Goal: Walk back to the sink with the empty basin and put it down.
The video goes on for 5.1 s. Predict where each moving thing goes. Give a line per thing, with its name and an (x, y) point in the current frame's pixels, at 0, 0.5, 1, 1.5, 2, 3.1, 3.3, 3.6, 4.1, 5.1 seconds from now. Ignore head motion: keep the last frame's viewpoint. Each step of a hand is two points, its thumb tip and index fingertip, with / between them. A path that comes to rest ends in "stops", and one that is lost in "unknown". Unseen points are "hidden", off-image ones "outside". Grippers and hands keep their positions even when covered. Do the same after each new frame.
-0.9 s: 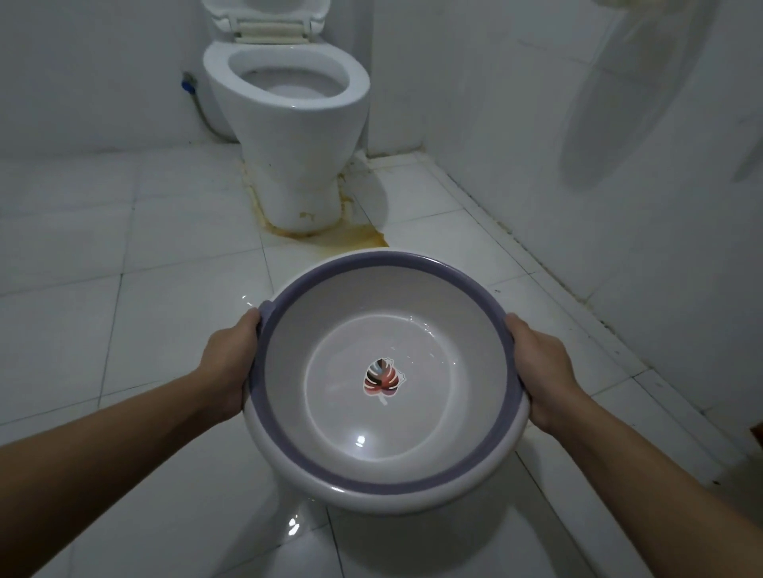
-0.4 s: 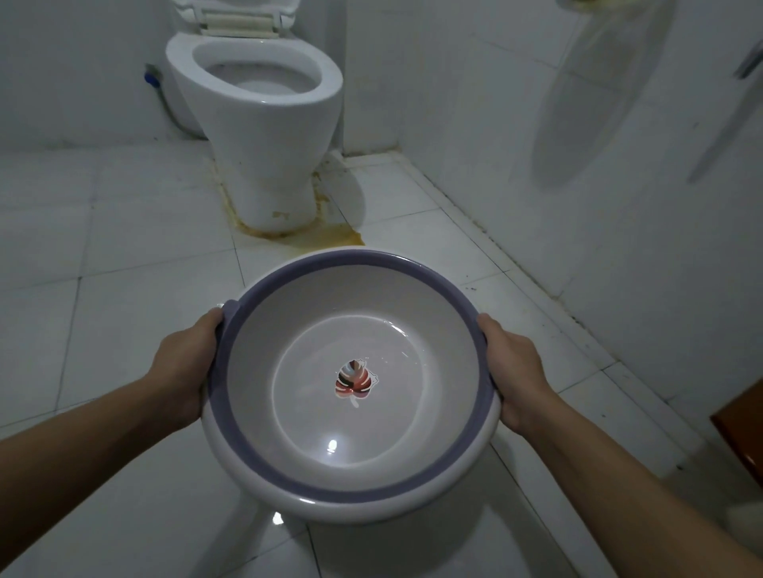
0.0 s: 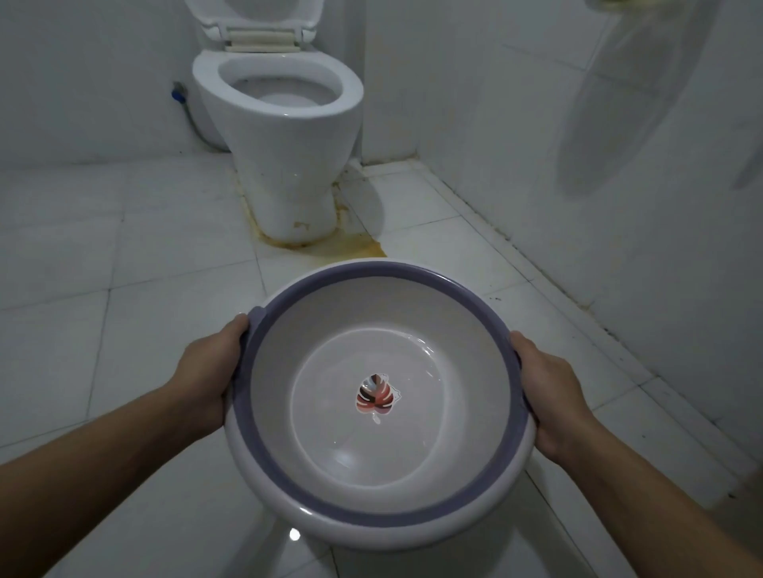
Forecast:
white plastic basin with purple rim: (380, 402) (362, 348) outside hidden hidden hidden hidden hidden hidden hidden
left hand: (254, 314)/(267, 336) (225, 251)/(236, 283) outside unknown
right hand: (508, 335)/(487, 357) (502, 275)/(481, 299) outside unknown

